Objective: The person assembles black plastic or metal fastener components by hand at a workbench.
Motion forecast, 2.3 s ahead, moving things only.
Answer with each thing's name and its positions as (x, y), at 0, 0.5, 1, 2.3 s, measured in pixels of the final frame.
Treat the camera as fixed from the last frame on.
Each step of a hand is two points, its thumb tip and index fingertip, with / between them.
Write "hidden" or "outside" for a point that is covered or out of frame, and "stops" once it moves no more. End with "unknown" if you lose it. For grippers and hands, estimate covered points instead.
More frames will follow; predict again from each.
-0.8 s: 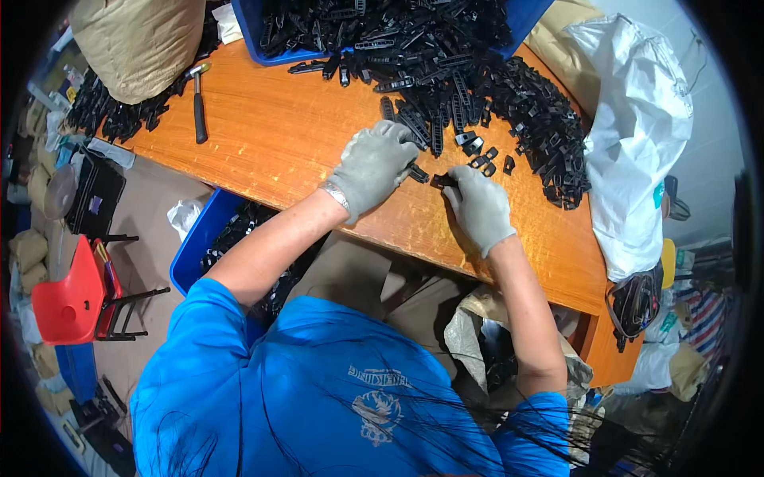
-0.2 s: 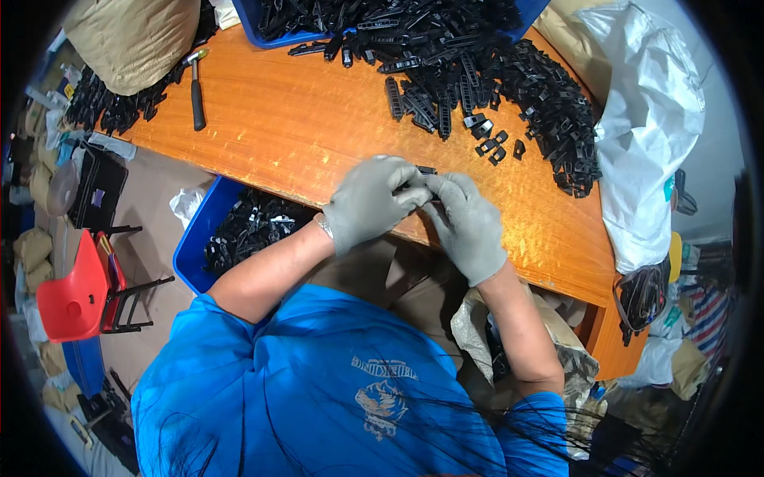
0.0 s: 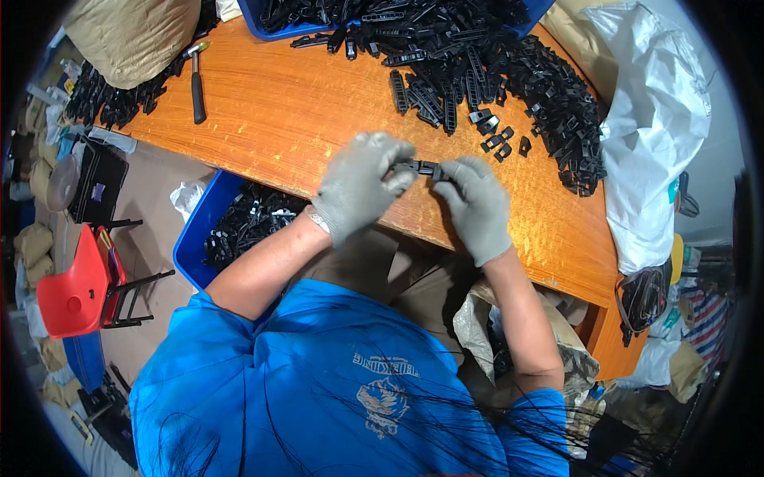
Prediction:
black slotted plastic strip: (412, 166) (413, 165) (304, 138) hidden
black slotted plastic strip: (398, 92) (398, 92) (398, 92) (400, 159)
small black buckle clip: (492, 142) (492, 142) (491, 147) (430, 176)
left hand: (408, 172)/(406, 156) (407, 173)/(404, 164) (312, 145)/(322, 133) (387, 151)/(395, 147)
right hand: (438, 185)/(441, 167) (420, 175)/(424, 167) (496, 154)/(493, 146) (433, 187)/(432, 173)

